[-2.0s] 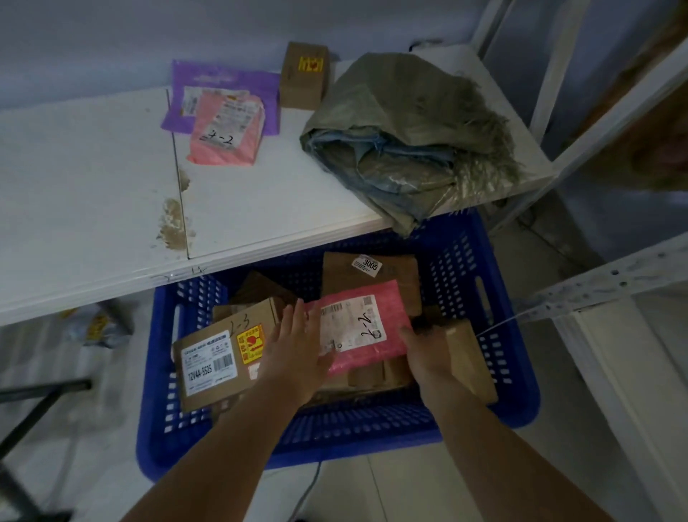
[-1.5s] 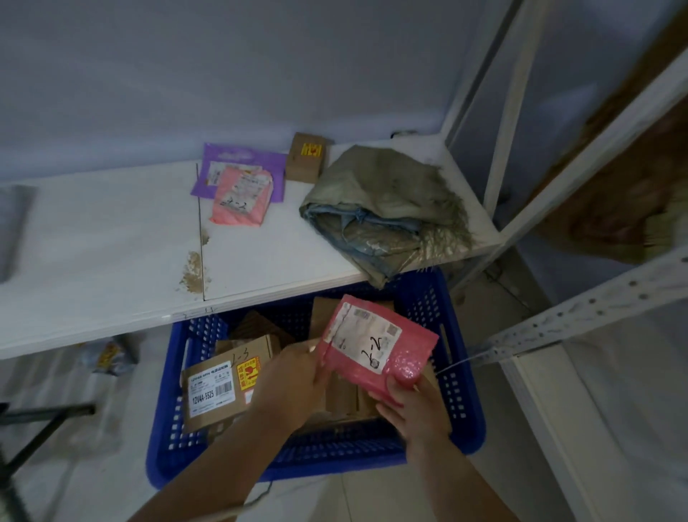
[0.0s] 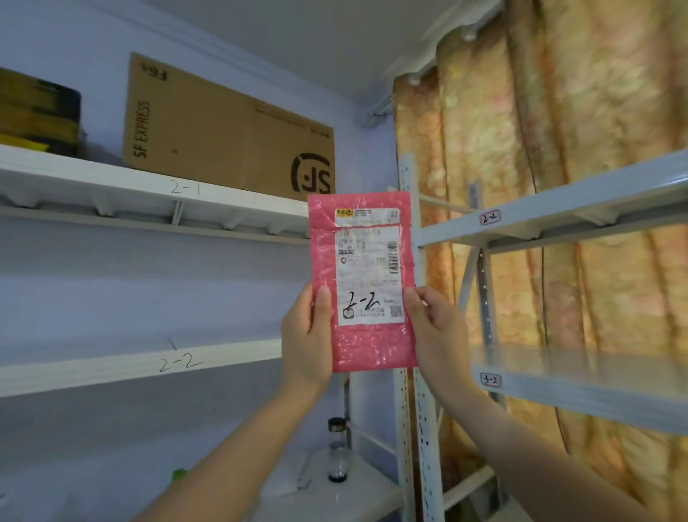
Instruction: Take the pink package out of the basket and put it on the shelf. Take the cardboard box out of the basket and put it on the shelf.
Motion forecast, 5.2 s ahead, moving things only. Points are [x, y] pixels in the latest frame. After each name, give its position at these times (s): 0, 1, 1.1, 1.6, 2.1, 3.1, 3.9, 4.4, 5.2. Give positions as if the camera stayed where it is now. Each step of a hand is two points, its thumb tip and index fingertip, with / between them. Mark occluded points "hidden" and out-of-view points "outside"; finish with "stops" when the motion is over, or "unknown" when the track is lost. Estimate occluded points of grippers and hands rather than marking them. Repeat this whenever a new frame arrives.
pink mailer package: [361, 282] [488, 215] [490, 204] [487, 165] [495, 200] hidden hidden hidden hidden
left hand: [327, 285]/[345, 290] [458, 206]/[457, 201] [468, 199]/[474, 185] [470, 182]/[466, 173] [483, 200]/[476, 211] [394, 392]/[392, 375] outside outside outside
right hand: [408, 287]/[392, 302] [515, 234]/[511, 206] [514, 222]/[510, 197] [507, 190]/[504, 180] [523, 194]/[524, 198] [399, 381]/[389, 357] outside outside outside

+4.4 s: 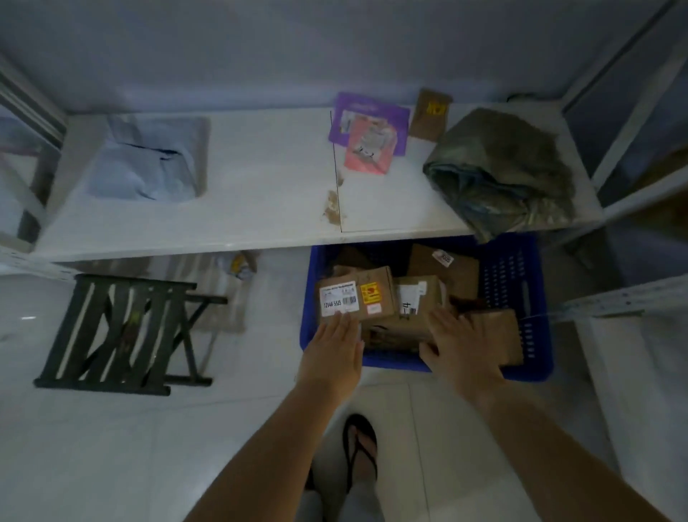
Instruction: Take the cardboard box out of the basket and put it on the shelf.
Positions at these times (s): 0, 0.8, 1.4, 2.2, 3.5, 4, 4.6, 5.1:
flat cardboard box with yellow sticker, marked 2-3: [357, 297] [355, 292] [449, 238] hidden hidden hidden hidden hidden
left hand: [361, 335]/[354, 308] [354, 320]/[340, 297] [392, 282]/[380, 217] unknown
right hand: [419, 338]/[424, 302] [377, 299]/[385, 293] [511, 270]/[502, 259] unknown

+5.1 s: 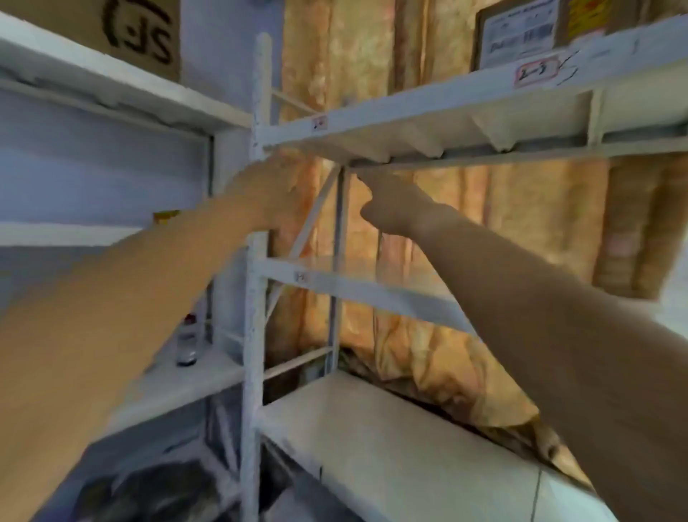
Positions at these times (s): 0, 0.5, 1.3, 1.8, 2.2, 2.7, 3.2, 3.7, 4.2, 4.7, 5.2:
cardboard box with white label, marked 2-4: outside outside outside outside outside outside outside outside [71, 394] [97, 345] [150, 275]
left hand: [296, 184]/[296, 160] [86, 417]/[92, 388] outside outside outside outside outside outside [52, 457]/[37, 398] [87, 418]/[65, 343] [147, 364]/[97, 277]
right hand: [368, 202]/[362, 188] [190, 417]/[189, 382] outside/[80, 513] outside outside outside outside outside [100, 435]/[139, 394] [139, 395]/[171, 349] [205, 339]/[247, 281]

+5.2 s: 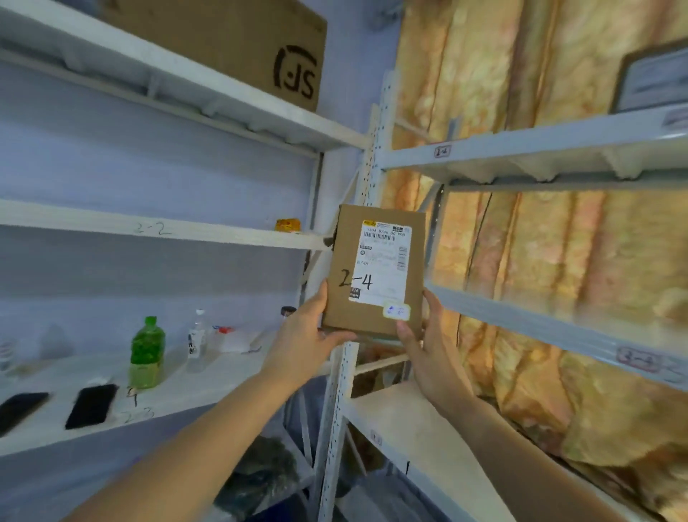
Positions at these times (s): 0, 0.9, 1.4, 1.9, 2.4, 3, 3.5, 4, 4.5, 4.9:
cardboard box with white label, marked 2-4: [375, 272] outside hidden hidden hidden hidden hidden hidden hidden hidden
left hand: [360, 331]/[342, 270] outside unknown
right hand: [396, 320]/[422, 283] outside unknown

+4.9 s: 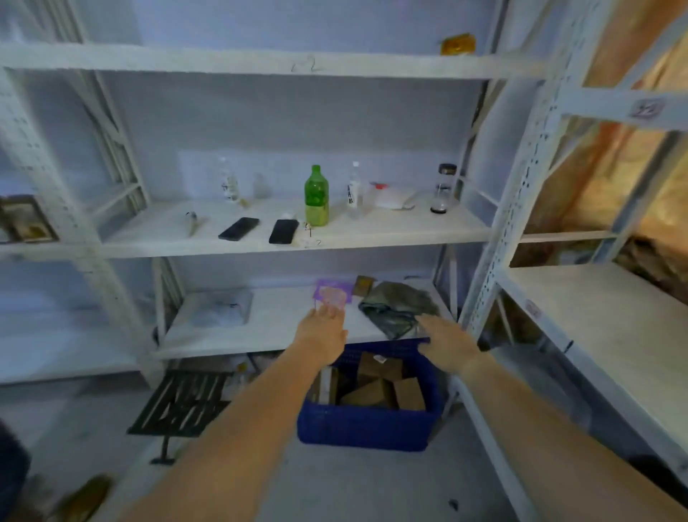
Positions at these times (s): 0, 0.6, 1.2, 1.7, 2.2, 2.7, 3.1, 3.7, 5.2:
cardboard box with orange patch, marked 3-4: [326, 385] [326, 385] [326, 385] [324, 383] [334, 375] [350, 335] [364, 312] [459, 131] hidden
left hand: [344, 326]/[340, 305] [341, 269]/[336, 258] [320, 379]/[317, 369] [313, 391]/[313, 384] [318, 377]/[313, 375] [343, 351]/[338, 344] [353, 330]/[352, 318] [428, 183]/[422, 154] unknown
right hand: [416, 341]/[416, 312] [379, 267]/[378, 254] [344, 379]/[344, 371] [313, 398]/[340, 394] [336, 376]/[342, 379] [358, 341]/[362, 345] [373, 323]/[380, 323] [489, 139]/[483, 133] unknown

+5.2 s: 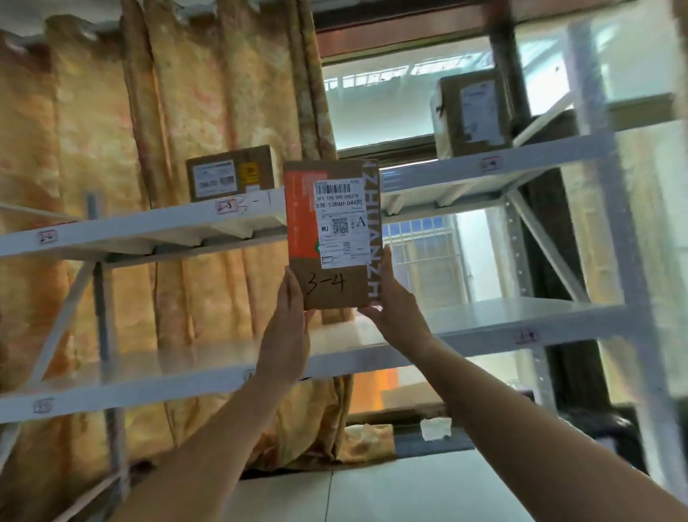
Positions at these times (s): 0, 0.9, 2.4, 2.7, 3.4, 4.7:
cardboard box with orange patch, marked 3-4: [334, 234] [529, 248] [489, 267] [489, 267] hidden hidden
left hand: [313, 306]/[287, 263] [509, 304]/[503, 264] unknown
right hand: [360, 305]/[389, 241] [571, 292]/[576, 252] [464, 312]/[454, 295] [255, 408]/[247, 386] outside outside

